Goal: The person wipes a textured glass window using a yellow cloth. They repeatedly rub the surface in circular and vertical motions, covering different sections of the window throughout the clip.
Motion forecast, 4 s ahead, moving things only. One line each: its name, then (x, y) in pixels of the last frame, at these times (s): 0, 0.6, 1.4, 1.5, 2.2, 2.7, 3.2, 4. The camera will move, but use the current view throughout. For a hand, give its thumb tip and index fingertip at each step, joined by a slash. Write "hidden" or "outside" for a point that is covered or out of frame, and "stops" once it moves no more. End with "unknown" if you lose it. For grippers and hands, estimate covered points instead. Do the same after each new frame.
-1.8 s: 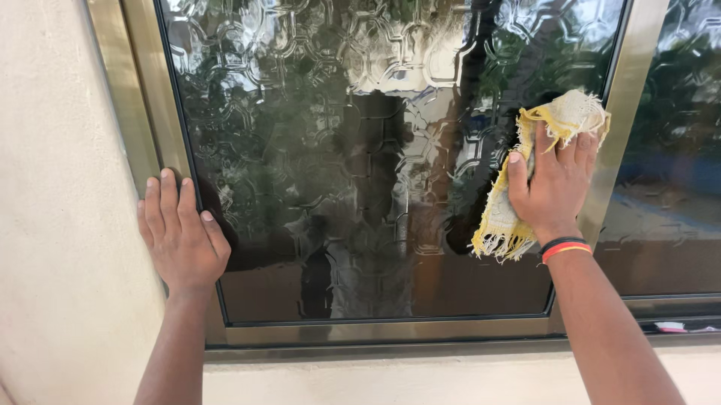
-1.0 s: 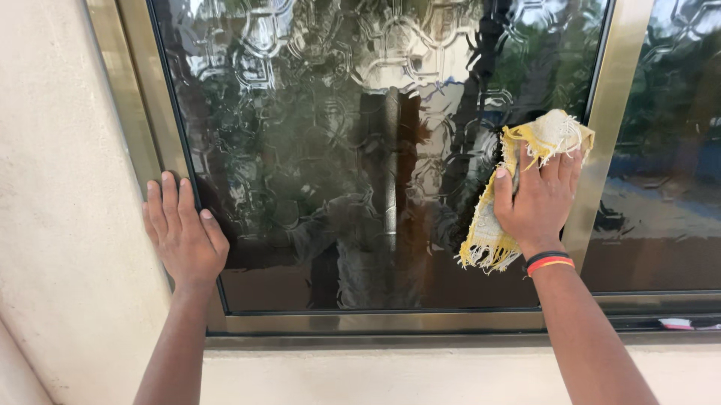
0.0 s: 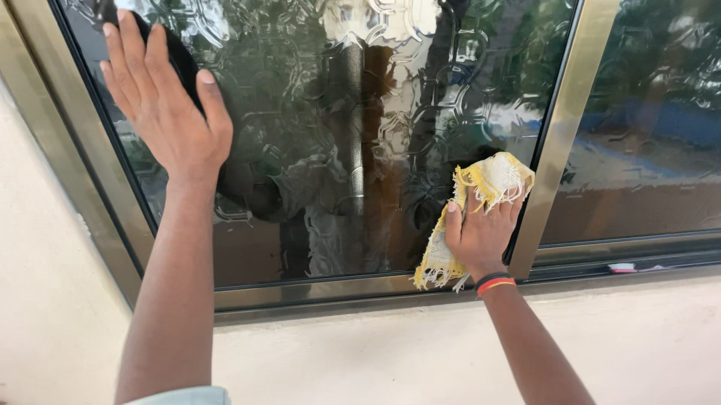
yellow and white cloth: (471, 217) (418, 250) (401, 65) (385, 71) (337, 159) (333, 172) (331, 175) (346, 168)
left hand: (200, 70)/(157, 25) (197, 79)/(162, 35) (221, 98)/(184, 55) (222, 96)/(183, 52) (236, 105)/(196, 52) (325, 191)/(305, 142) (322, 185)/(320, 169) (434, 131)/(416, 80)
right hand: (453, 205)/(473, 179) (404, 251)/(410, 225) (399, 19)/outside (369, 48)/(390, 4) (305, 157)/(322, 116) (342, 184)/(323, 115) (352, 163)/(336, 153) (382, 116)/(382, 98)

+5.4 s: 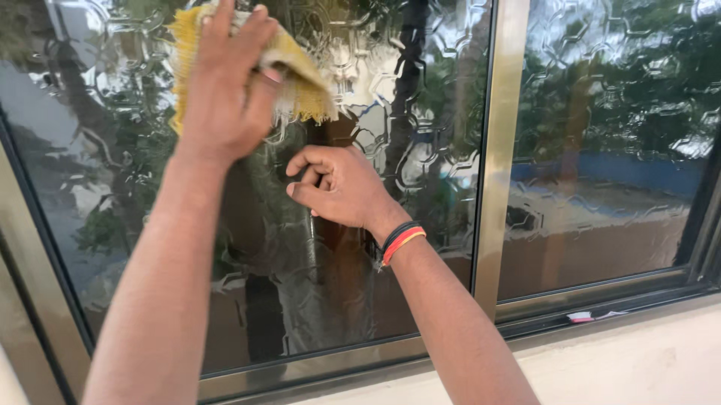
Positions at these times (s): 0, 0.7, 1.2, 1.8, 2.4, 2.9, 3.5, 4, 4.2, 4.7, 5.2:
yellow and white cloth: (248, 70) (220, 72) (227, 143) (220, 286) (207, 260) (178, 7) (426, 141) (281, 307) (157, 301) (28, 142) (124, 70)
gold-framed textured glass sliding window pane: (265, 174) (265, 174) (265, 174) (265, 174) (265, 174) (265, 174) (265, 174) (265, 174) (265, 174) (265, 174) (228, 188)
left hand: (270, 74)/(266, 23) (252, 90)/(238, 35) (272, 166)/(255, 108) (256, 286)/(233, 249) (245, 270)/(225, 224) (230, 21)/outside (451, 158)/(445, 100) (314, 325)/(314, 278) (197, 315)/(183, 265) (86, 157)/(19, 91) (180, 72)/(114, 10)
right hand: (294, 190)/(297, 180) (299, 192)/(305, 187) (297, 188)/(305, 189) (450, 132)/(479, 102) (479, 151)/(505, 147) (476, 157)/(500, 153) (478, 159)/(496, 151) (478, 160)/(500, 154) (477, 164)/(499, 158) (471, 168)/(491, 165) (468, 167)/(488, 164)

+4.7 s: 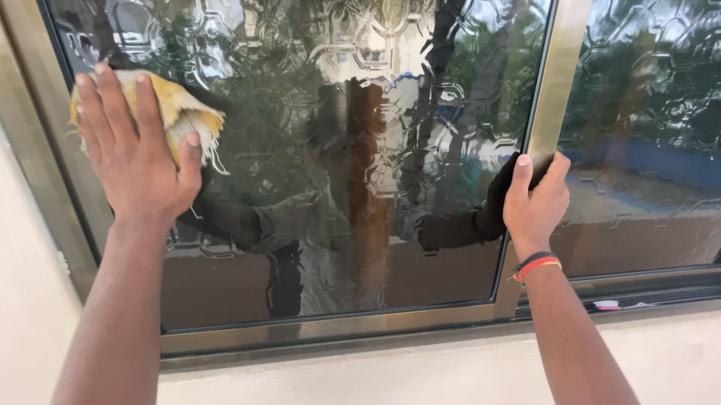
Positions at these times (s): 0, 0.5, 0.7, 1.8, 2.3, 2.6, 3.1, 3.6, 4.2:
yellow and white cloth: (146, 118) (223, 56) (241, 89) (272, 139) (253, 157) (272, 155) (336, 161) (271, 303) outside
gold-framed textured glass sliding window pane: (313, 158) (304, 165) (314, 168) (292, 174) (281, 191) (283, 198) (288, 187) (315, 164) (301, 96)
left hand: (188, 132)/(140, 73) (270, 58)/(218, 2) (287, 103)/(248, 43) (305, 151)/(278, 101) (202, 151)/(176, 93) unknown
right hand: (523, 156)/(543, 154) (520, 155)/(539, 153) (523, 157)/(541, 155) (298, 164)/(314, 134) (243, 167)/(258, 113) (265, 165)/(282, 112) (332, 168)/(338, 124) (262, 309)/(272, 278) outside

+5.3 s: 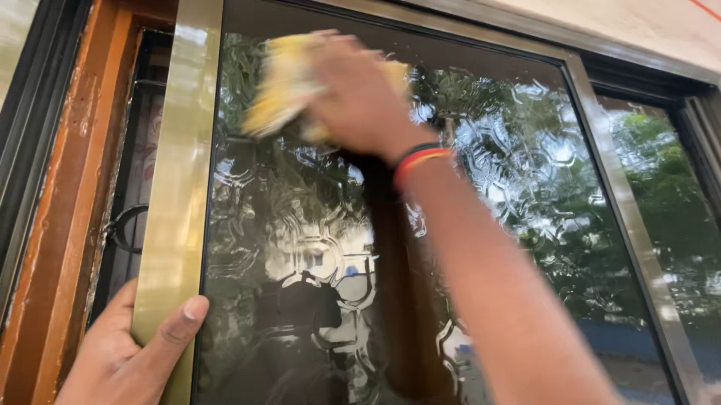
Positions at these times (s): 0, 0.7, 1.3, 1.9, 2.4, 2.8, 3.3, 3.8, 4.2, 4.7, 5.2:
yellow and white cloth: (315, 88) (386, 62) (442, 73) (491, 94) (280, 179) outside (549, 264) (361, 189) outside (545, 181) (348, 280)
gold-framed textured glass sliding window pane: (411, 231) (417, 217) (420, 217) (429, 221) (438, 266) (423, 305) (433, 316) (425, 300) (401, 317) (409, 299) (400, 326)
left hand: (199, 300)/(183, 275) (177, 291)/(179, 267) (167, 301)/(156, 283) (157, 291)/(168, 269) (168, 258)/(171, 250) (180, 279)/(173, 266) (200, 300)/(164, 273) (181, 295)/(150, 276) (158, 290)/(127, 286) (170, 285)/(118, 301) (167, 290)/(127, 291)
right hand: (316, 103)/(320, 59) (348, 67)/(363, 48) (425, 85)/(431, 70) (457, 102)/(477, 59) (225, 223)/(219, 156) outside (528, 286)/(523, 236) (313, 228)/(322, 158) outside (517, 200)/(525, 159) (327, 329)/(306, 257)

